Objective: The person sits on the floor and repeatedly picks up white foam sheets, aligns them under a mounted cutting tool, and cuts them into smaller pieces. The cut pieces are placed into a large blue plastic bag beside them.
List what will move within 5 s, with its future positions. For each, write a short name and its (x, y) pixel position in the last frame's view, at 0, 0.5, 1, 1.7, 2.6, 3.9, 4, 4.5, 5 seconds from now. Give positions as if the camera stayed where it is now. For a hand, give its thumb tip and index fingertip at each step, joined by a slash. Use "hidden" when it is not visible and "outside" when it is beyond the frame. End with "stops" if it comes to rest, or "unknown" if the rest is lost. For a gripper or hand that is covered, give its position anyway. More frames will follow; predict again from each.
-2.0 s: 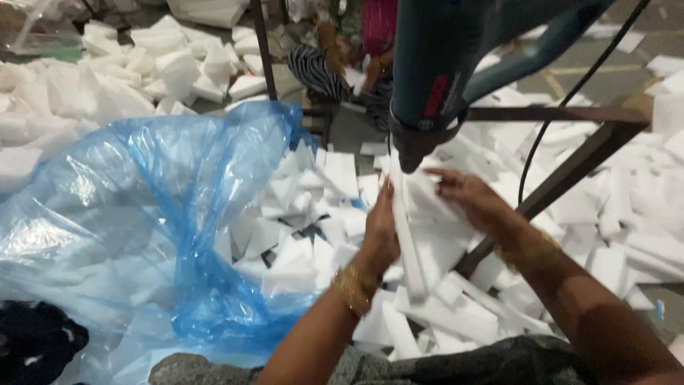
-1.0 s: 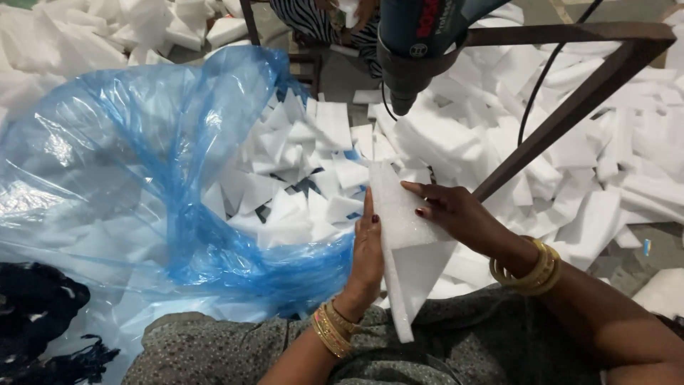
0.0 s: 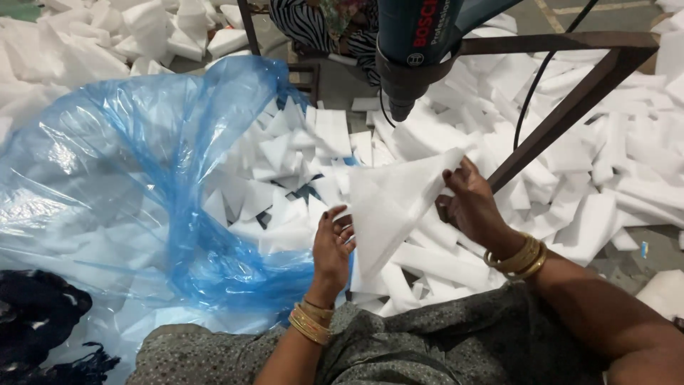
folded white foam corner piece: (393, 209) (400, 233) (405, 232) (379, 151) (392, 223) (411, 222) (411, 221) (379, 145) (398, 196)
left hand: (329, 215)/(345, 205) (393, 238)/(378, 197) (395, 229)/(383, 189) (368, 140)/(361, 105) (385, 226)/(377, 183) (406, 228)/(397, 182) (404, 224)/(395, 178) (373, 140)/(368, 103) (394, 194)/(383, 151)
right hand: (445, 173)/(438, 154) (420, 197)/(408, 180) (419, 182)/(400, 189) (398, 102)/(378, 103) (412, 194)/(404, 161) (429, 189)/(412, 169) (431, 183)/(411, 166) (428, 85)/(379, 93) (429, 162)/(394, 143)

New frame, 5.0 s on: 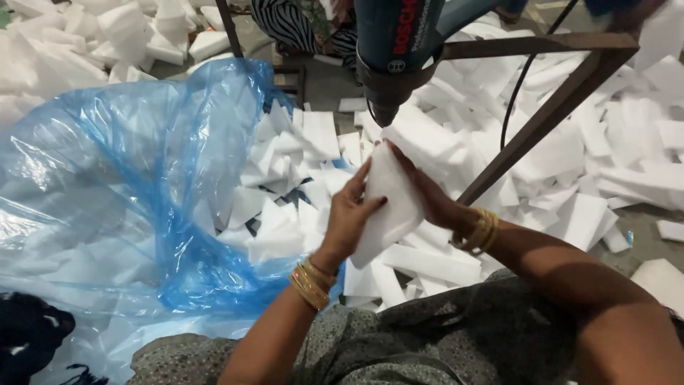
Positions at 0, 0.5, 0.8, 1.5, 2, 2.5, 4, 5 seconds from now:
folded white foam corner piece: (387, 203) (393, 235) (382, 230) hidden hidden hidden hidden hidden
white foam strip: hidden hidden hidden hidden hidden hidden (320, 237) (373, 258)
white foam triangle: hidden hidden hidden hidden hidden hidden (350, 213) (401, 232)
left hand: (383, 201)/(370, 158) (392, 237)/(381, 192) (374, 223)/(365, 181) (136, 129)/(107, 110) (319, 232)/(315, 222) (337, 222)/(312, 210) (308, 213)/(299, 194) (361, 216)/(362, 192)
right hand: (415, 169)/(381, 150) (412, 228)/(393, 178) (416, 184)/(387, 166) (409, 237)/(407, 223) (396, 208)/(403, 192) (355, 218)/(360, 201) (348, 195)/(343, 189) (403, 219)/(391, 199)

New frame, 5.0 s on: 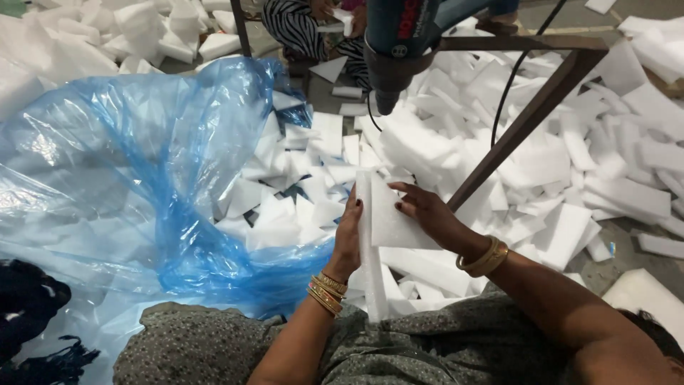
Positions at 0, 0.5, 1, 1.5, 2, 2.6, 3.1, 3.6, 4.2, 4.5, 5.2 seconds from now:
white foam strip: (370, 244) (371, 245) (379, 217) (384, 167) (382, 238) (357, 210) (294, 206) (309, 219) (303, 225) (310, 222) (329, 216)
white foam triangle: (398, 219) (397, 219) (403, 190) (409, 151) (407, 207) (373, 197) (326, 213) (340, 225) (330, 234) (336, 230) (349, 239)
white foam triangle: hidden hidden hidden hidden hidden hidden hidden hidden (357, 189) (332, 179) (349, 201)
left hand: (359, 203)/(361, 182) (360, 200)/(367, 184) (361, 172)/(378, 161) (372, 123)/(386, 115) (371, 188)/(369, 166) (334, 191)/(334, 177) (286, 194)/(292, 183) (302, 206)/(305, 194) (294, 210)/(298, 199) (300, 208)/(298, 197) (323, 204)/(317, 183)
right hand: (399, 207)/(389, 189) (399, 206)/(390, 183) (404, 177)/(392, 159) (405, 128)/(394, 112) (407, 190)/(396, 170) (384, 198)/(378, 172) (376, 180)/(374, 164) (386, 230)/(390, 217) (357, 203)/(361, 192) (346, 193)/(339, 169) (353, 201)/(349, 173)

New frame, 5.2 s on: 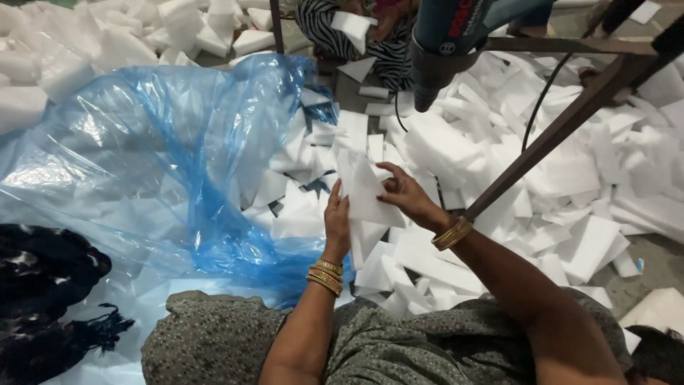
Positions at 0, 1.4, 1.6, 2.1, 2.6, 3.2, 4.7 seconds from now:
white foam strip: (351, 212) (380, 212) (393, 195) (411, 176) (401, 216) (401, 218) (417, 189)
white foam triangle: (369, 235) (407, 238) (419, 221) (439, 202) (425, 239) (421, 241) (398, 213)
white foam triangle: (373, 198) (411, 192) (423, 177) (444, 151) (431, 187) (426, 193) (450, 167)
left hand: (347, 199)/(341, 179) (377, 197)/(379, 176) (389, 176)/(394, 157) (404, 142)/(413, 124) (398, 205)/(395, 170) (398, 210)/(393, 176) (351, 196)/(362, 189)
right hand: (378, 198)/(375, 170) (423, 193)/(413, 171) (437, 176)/(426, 156) (455, 144)/(443, 123) (445, 185)/(431, 157) (436, 187)/(420, 157) (476, 163)/(460, 151)

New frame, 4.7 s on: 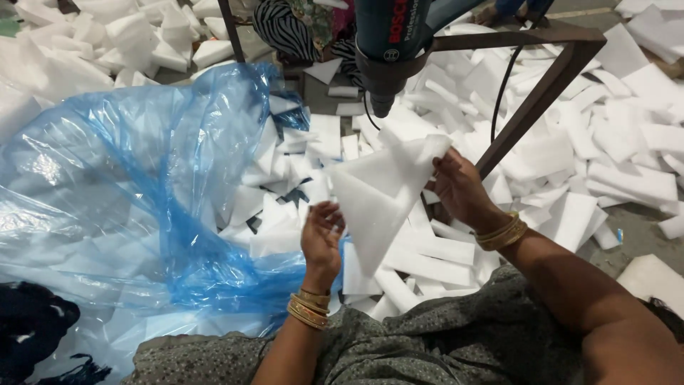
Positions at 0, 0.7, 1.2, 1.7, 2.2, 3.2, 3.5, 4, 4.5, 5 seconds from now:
white foam strip: (385, 192) (390, 223) (393, 224) (379, 171) (370, 156) (391, 228) (378, 221) (369, 205) (378, 211) (391, 221)
left hand: (320, 207)/(332, 197) (373, 224)/(361, 186) (377, 226)/(368, 190) (362, 168)/(356, 134) (353, 152)/(345, 120) (385, 223)/(372, 185) (370, 217)/(359, 180) (328, 197)/(333, 178) (368, 222)/(352, 174) (389, 229)/(371, 181)
right hand: (439, 160)/(424, 148) (403, 180)/(388, 180) (399, 176)/(384, 182) (391, 122)/(374, 127) (378, 108)/(362, 109) (399, 191)/(382, 167) (393, 189)/(383, 159) (384, 231)/(373, 199) (408, 180)/(399, 156) (397, 179)/(382, 169)

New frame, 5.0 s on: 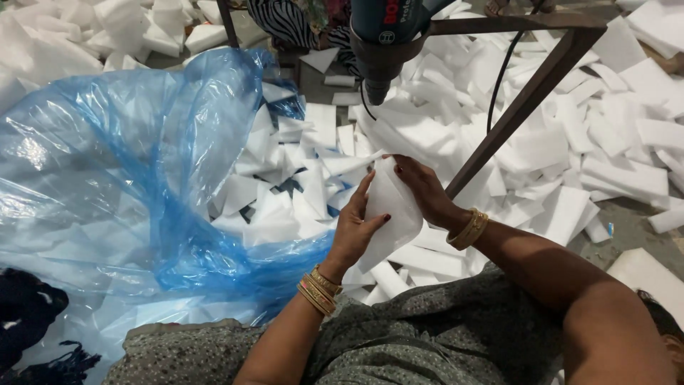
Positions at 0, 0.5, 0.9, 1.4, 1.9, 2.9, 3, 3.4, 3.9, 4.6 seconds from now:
white foam strip: (391, 212) (379, 175) (363, 138) (398, 214) (396, 217) (348, 229) (307, 238) hidden hidden hidden
left hand: (389, 220)/(372, 171) (373, 177)/(363, 131) (355, 136)/(343, 87) (396, 215)/(381, 166) (397, 220)/(384, 169) (344, 205)/(336, 187) (278, 170)/(262, 160) (75, 126)/(65, 123) (296, 212)/(297, 204) (350, 238)/(340, 227)
right hand: (399, 169)/(384, 159) (390, 123)/(373, 123) (383, 81)/(374, 81) (401, 162)/(383, 155) (405, 167)/(384, 155) (400, 189)/(386, 180) (400, 198)/(390, 191) (397, 229)/(388, 217) (403, 204)/(398, 193) (396, 203)/(401, 191)

